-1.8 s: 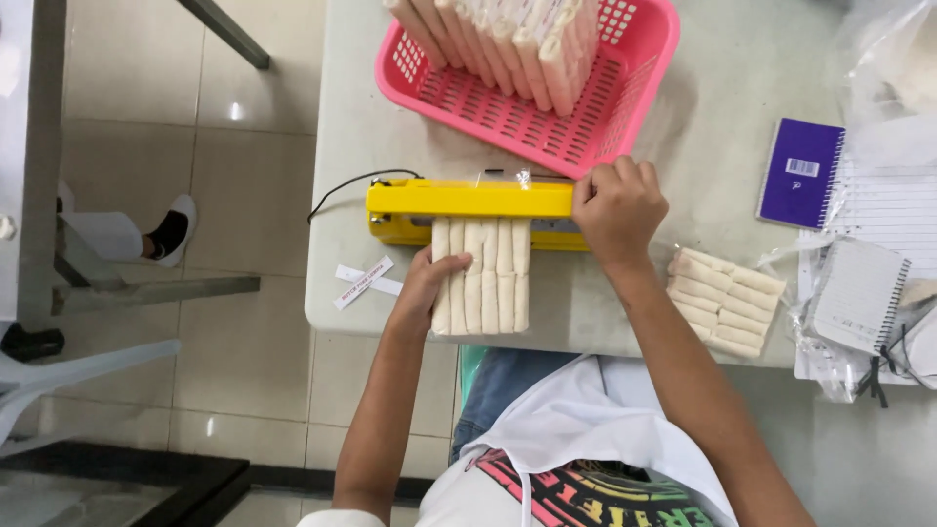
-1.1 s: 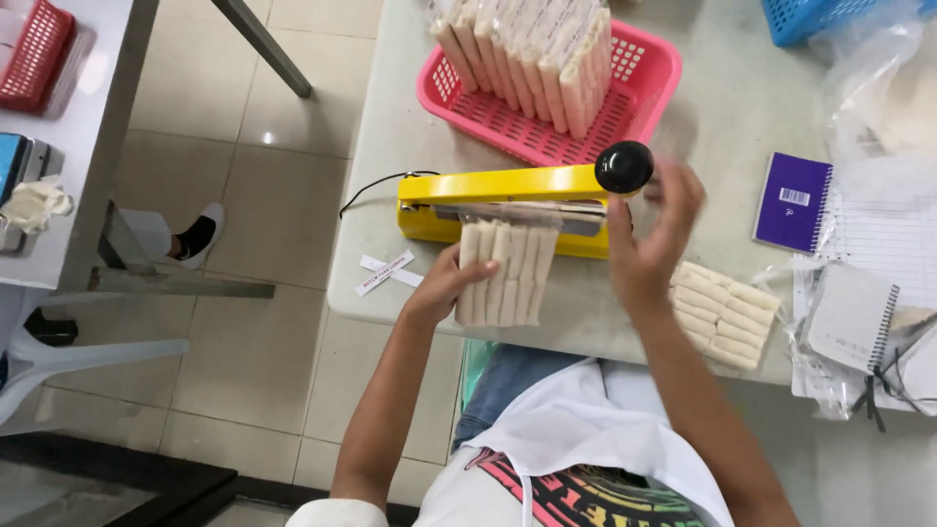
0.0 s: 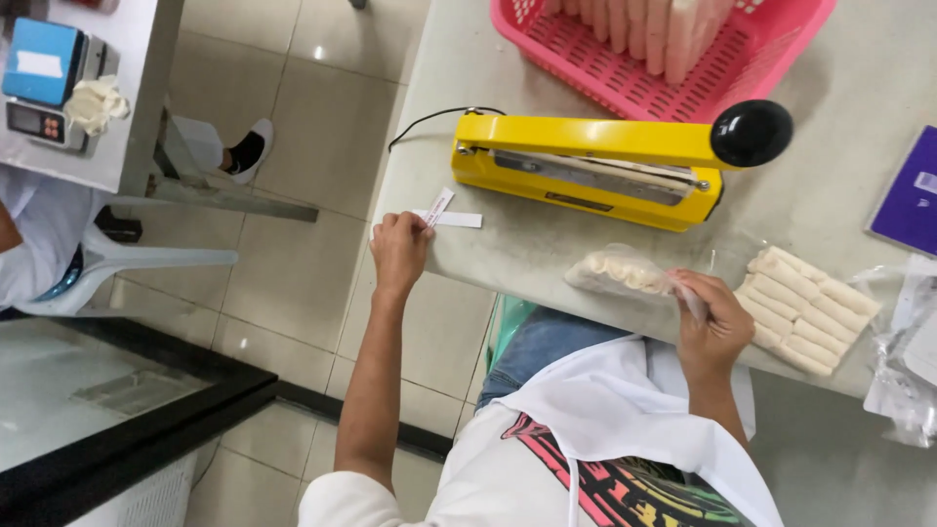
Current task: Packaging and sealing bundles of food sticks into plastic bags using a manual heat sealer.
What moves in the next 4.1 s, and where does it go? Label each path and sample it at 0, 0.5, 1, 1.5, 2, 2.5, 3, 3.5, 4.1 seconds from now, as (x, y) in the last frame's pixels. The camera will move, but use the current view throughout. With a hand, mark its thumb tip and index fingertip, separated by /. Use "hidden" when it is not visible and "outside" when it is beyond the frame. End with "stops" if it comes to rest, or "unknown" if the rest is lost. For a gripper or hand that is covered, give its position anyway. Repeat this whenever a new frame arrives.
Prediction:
plastic bag of food sticks: (622, 275) (626, 274) (634, 277) (654, 290) (675, 293) (666, 298) stops
white paper label strip: (436, 209) (381, 211) (610, 261) (711, 296) (711, 295) (693, 304) stops
left hand: (430, 234)/(421, 229) (380, 234)/(369, 229) (586, 247)/(593, 253) (699, 270)/(679, 279) (680, 300)/(686, 283) (672, 297)/(672, 290) (648, 293)/(655, 291) (652, 290)/(653, 297) (644, 283)/(656, 292)
right hand: (676, 280)/(674, 283) (679, 278)/(677, 279) (700, 290)/(675, 284) (692, 301)/(674, 290) (693, 301)/(673, 289) (693, 310)/(669, 298) (701, 312)/(676, 289) (715, 301)/(677, 288) (717, 302)/(680, 288)

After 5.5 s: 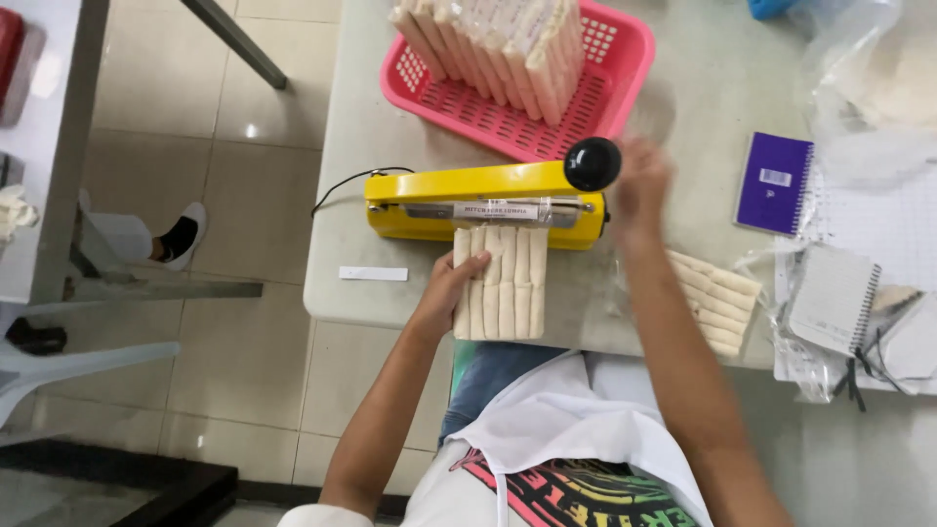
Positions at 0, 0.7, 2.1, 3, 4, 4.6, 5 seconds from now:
plastic bag of food sticks: (501, 281) (491, 272) (482, 272) (593, 60) (579, 72) stops
plastic bag of food sticks: (712, 302) (712, 302) (712, 302) (716, 304) (608, 352) (570, 343) (549, 345)
left hand: (495, 248)/(492, 254) (489, 239)/(486, 243) (475, 251)/(477, 235) (580, 19)/(575, 23) (597, 331)/(606, 317) (535, 318)/(555, 324) (532, 335)/(542, 326)
right hand: (623, 143)/(619, 155) (575, 163)/(584, 185) (579, 136)/(571, 128) (632, 306)/(621, 313) (676, 344)/(639, 333) (588, 338)/(589, 324) (585, 337)/(574, 332)

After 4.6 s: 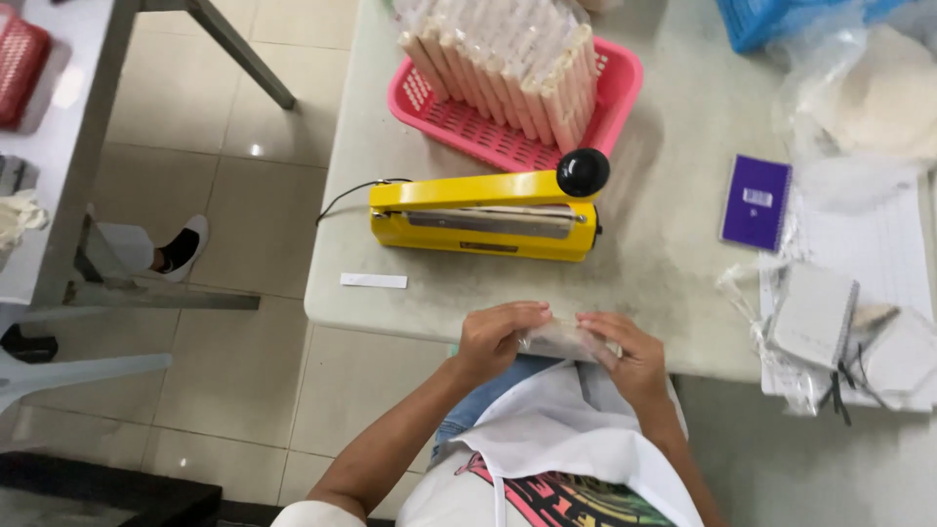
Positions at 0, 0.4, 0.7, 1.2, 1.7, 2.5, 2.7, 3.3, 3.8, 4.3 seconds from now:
plastic bag of food sticks: (564, 340) (543, 343) (561, 348) (489, 264) (475, 257) (475, 262) (475, 261) (508, 308) (510, 303) (512, 291)
white paper label strip: (373, 281) (373, 281) (373, 281) (373, 281) (373, 281) (373, 281) (373, 281) (373, 281) (364, 324) (480, 273)
left hand: (530, 315)/(549, 321) (527, 333)/(537, 325) (521, 370)/(531, 272) (482, 269)/(475, 244) (466, 260)/(460, 235) (464, 249)/(468, 241) (474, 261)/(469, 240) (493, 321)/(497, 286) (369, 328)/(370, 302) (465, 264)/(471, 258)
right hand: (581, 338)/(582, 324) (578, 336)/(568, 332) (620, 332)/(605, 343) (574, 163)/(578, 180) (556, 170)/(578, 190) (572, 179)/(575, 196) (561, 167)/(576, 178) (545, 309)/(548, 311) (553, 303)/(555, 305) (554, 288)/(548, 289)

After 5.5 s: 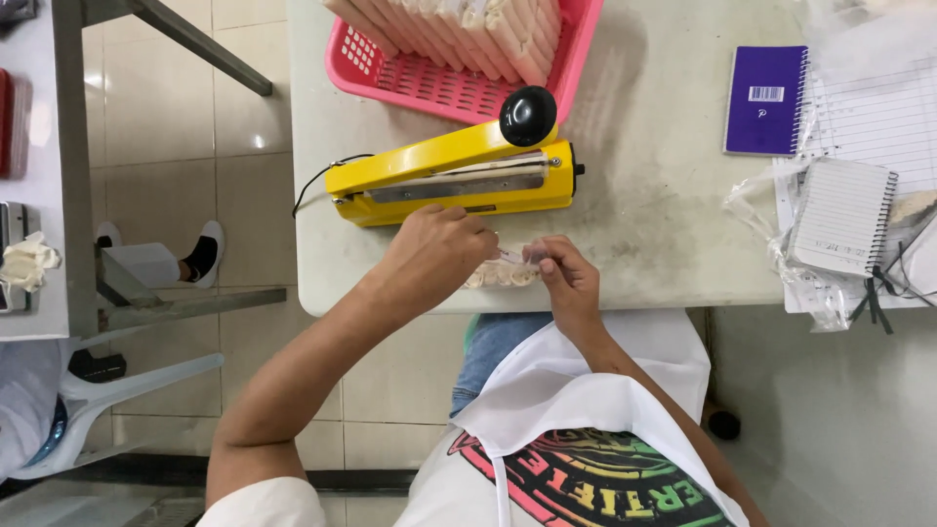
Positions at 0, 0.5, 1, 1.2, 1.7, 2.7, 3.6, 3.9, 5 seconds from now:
yellow heat sealer with lever: (451, 173) (451, 173) (451, 173) (451, 173) (451, 173) (451, 173) (429, 167) (444, 172) (455, 167)
plastic bag of food sticks: (502, 271) (491, 272) (514, 265) (524, 266) (535, 270) (538, 256) (506, 247) (502, 255) (455, 198)
white paper label strip: (508, 255) (515, 253) (515, 265) (519, 267) (524, 271) (528, 263) (472, 180) (471, 185) (451, 104)
left hand: (476, 252)/(484, 252) (504, 247)/(492, 238) (520, 278)/(506, 252) (503, 275)/(500, 261) (480, 282)/(481, 274) (482, 294)/(488, 271) (452, 210)/(459, 201) (460, 208)/(460, 208) (437, 186)/(413, 139)
right hand: (544, 260)/(530, 252) (533, 264)/(531, 252) (539, 248)/(535, 256) (549, 248)/(540, 259) (550, 250)/(546, 264) (549, 253)/(538, 257) (484, 95)/(518, 114) (537, 118)/(551, 134) (591, 123)/(596, 90)

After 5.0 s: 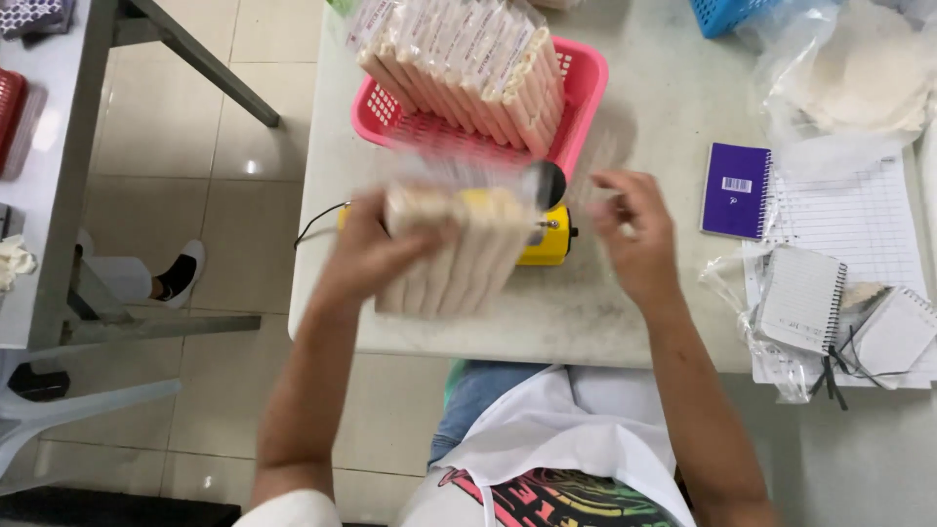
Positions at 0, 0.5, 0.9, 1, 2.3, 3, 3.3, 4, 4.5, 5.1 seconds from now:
plastic bag of food sticks: (454, 249) (546, 110) (547, 114) (546, 114) (849, 127) stops
white paper label strip: (466, 168) (555, 40) (553, 56) (548, 62) (881, 87) stops
pink basket of sealed packs: (480, 102) (480, 102) (475, 108) (474, 109) (740, 159) (747, 149) stops
stack of bagged food sticks: hidden outside outside outside outside outside outside outside (511, 112) (505, 140)
left hand: (456, 242)/(438, 200) (552, 73)/(548, 52) (549, 88)/(540, 63) (546, 91)/(548, 40) (490, 134)/(491, 120) outside/(471, 5) outside outside (471, 77)/(480, 82) outside
right hand: (591, 202)/(596, 174) (688, 199)/(678, 195) (567, 110)/(574, 115) (565, 119)/(567, 117) (844, 164)/(852, 154) (884, 125)/(906, 116) outside outside (539, 66)/(570, 89) (586, 120)/(576, 114)

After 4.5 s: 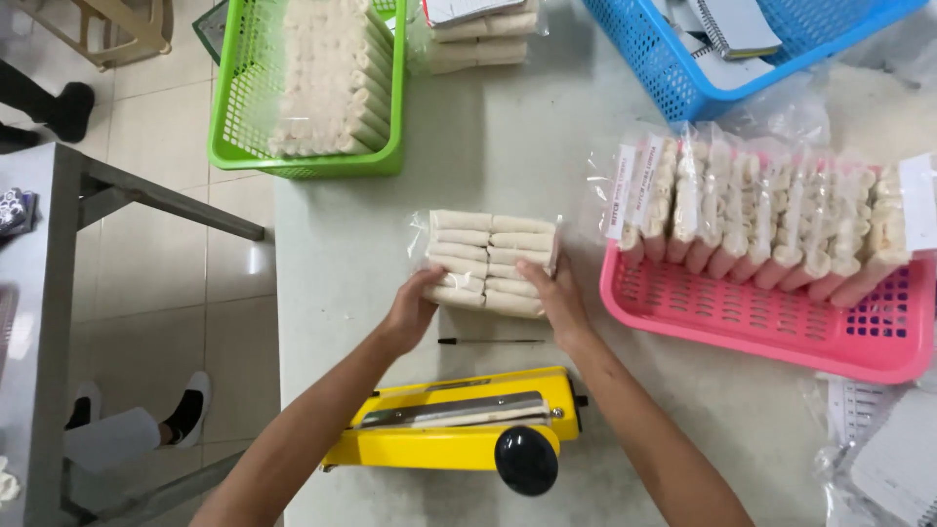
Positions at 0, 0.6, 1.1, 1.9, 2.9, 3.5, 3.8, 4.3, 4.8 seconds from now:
stack of bagged food sticks: (490, 263) (491, 289) stops
stack of bagged food sticks topped with a notepad: (480, 29) (480, 29) (478, 2) (465, 81) (447, 170) (445, 208) (452, 211) (473, 204) (473, 204)
bunch of white paper label strips: hidden hidden (419, 151) (419, 151) (419, 151) (419, 151) (419, 151) (443, 151) (464, 148)
left hand: (438, 261)/(450, 249) (442, 109)/(424, 96) (413, 46)/(418, 55) (430, 165)/(432, 172) (366, 167)/(386, 183) (386, 187)/(394, 196) (375, 183)/(378, 193) (415, 144)/(420, 144) (474, 138)/(452, 144)
right hand: (509, 256)/(549, 245) (574, 273)/(562, 264) (565, 268)/(553, 268) (559, 273)/(556, 279) (531, 143)/(536, 154) (485, 135)/(471, 167) (496, 164)/(494, 189) (536, 210)/(533, 189) (787, 411)/(775, 397)

